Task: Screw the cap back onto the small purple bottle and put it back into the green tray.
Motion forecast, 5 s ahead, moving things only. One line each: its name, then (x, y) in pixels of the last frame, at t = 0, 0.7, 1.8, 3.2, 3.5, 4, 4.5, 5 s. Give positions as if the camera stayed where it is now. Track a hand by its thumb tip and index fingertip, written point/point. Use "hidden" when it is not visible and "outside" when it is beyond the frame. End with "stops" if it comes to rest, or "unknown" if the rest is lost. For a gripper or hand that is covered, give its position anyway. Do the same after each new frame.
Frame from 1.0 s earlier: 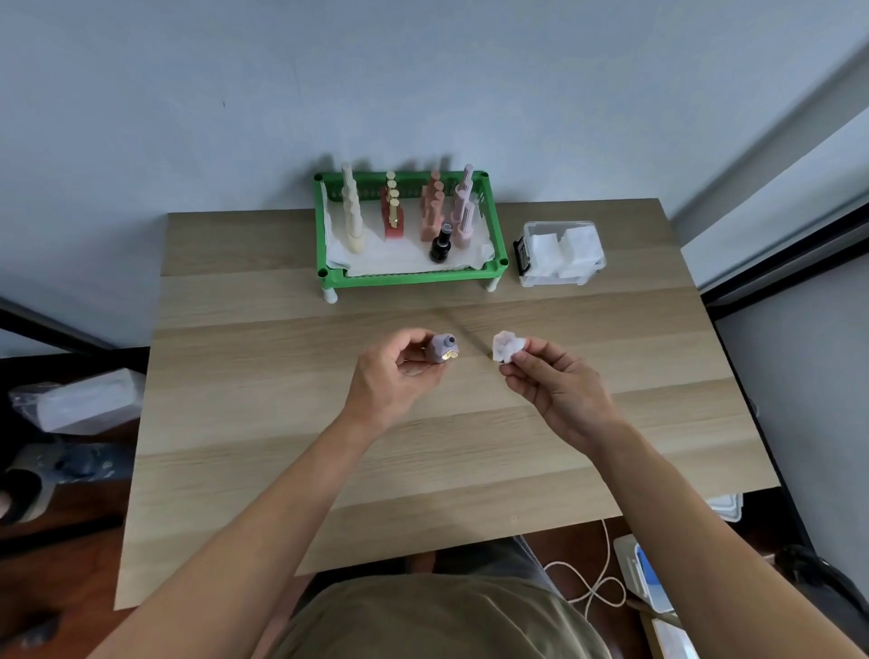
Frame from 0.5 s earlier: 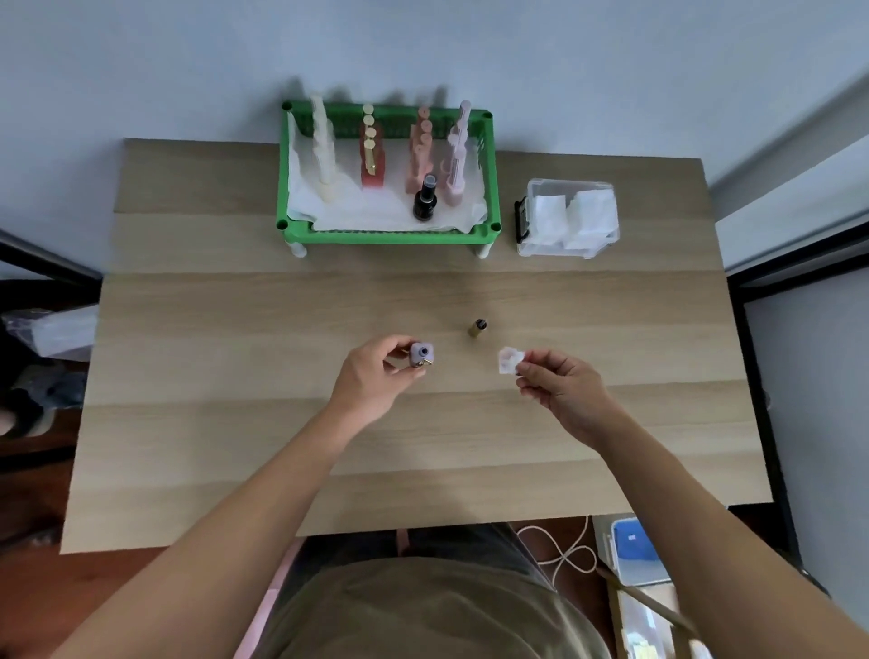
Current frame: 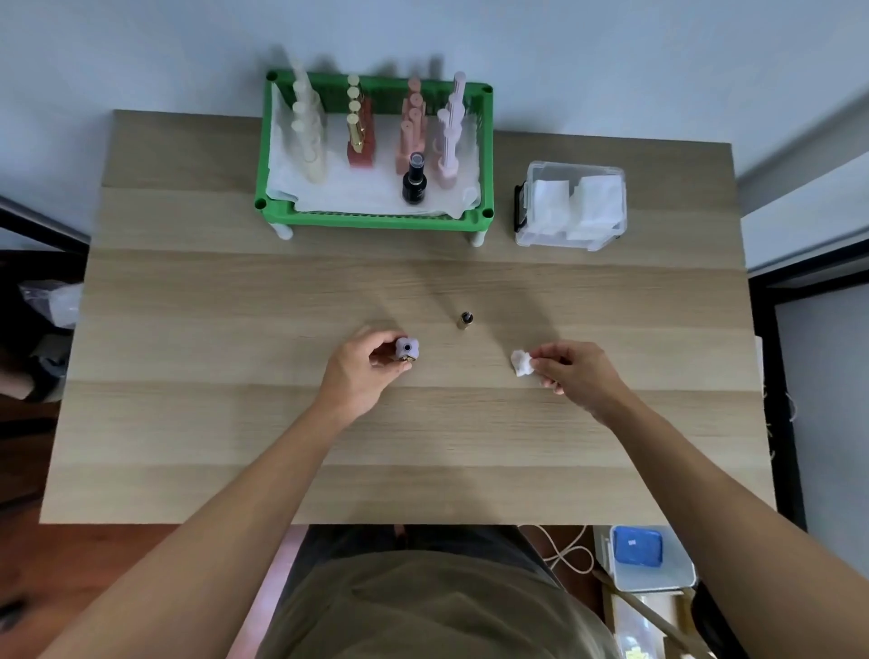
gold bottle cap with brush: (464, 321) (464, 321) (472, 316) (437, 320) (433, 324) (427, 329) stops
left hand: (405, 368)/(408, 342) (404, 369)/(405, 344) (410, 372)/(410, 342) (399, 367)/(395, 346) (399, 366)/(394, 342) (402, 362)/(393, 335) (405, 358)/(400, 334) (401, 355)/(393, 328)
right hand: (536, 364)/(531, 360) (559, 338)/(546, 334) (462, 326)/(467, 315) (442, 321)/(439, 315) (438, 325)/(436, 317) (439, 334)/(430, 321) (426, 299)/(459, 340) (424, 311)/(451, 330)

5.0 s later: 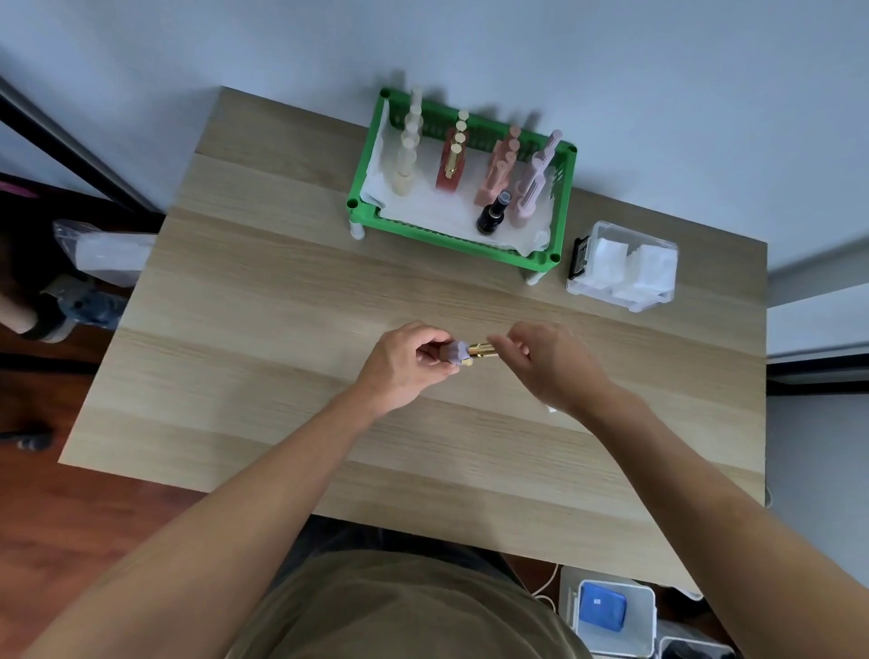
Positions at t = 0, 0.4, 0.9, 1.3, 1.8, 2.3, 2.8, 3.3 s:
small purple bottle: (452, 352) (449, 352) (456, 350) (455, 348) (452, 344) (482, 315) (467, 210) (442, 200)
gold bottle cap with brush: (485, 349) (486, 349) (491, 349) (488, 345) (482, 338) (502, 304) (482, 190) (455, 179)
left hand: (452, 371)/(449, 344) (449, 370)/(447, 344) (455, 368)/(456, 341) (455, 367)/(455, 340) (452, 363)/(448, 334) (401, 346)/(386, 303) (391, 341)/(381, 300) (388, 340)/(380, 300)
right hand: (492, 334)/(509, 357) (494, 357)/(500, 333) (505, 319)/(513, 373) (498, 350)/(502, 339) (484, 336)/(496, 337) (499, 301)/(509, 298) (487, 188)/(487, 179) (456, 177)/(457, 165)

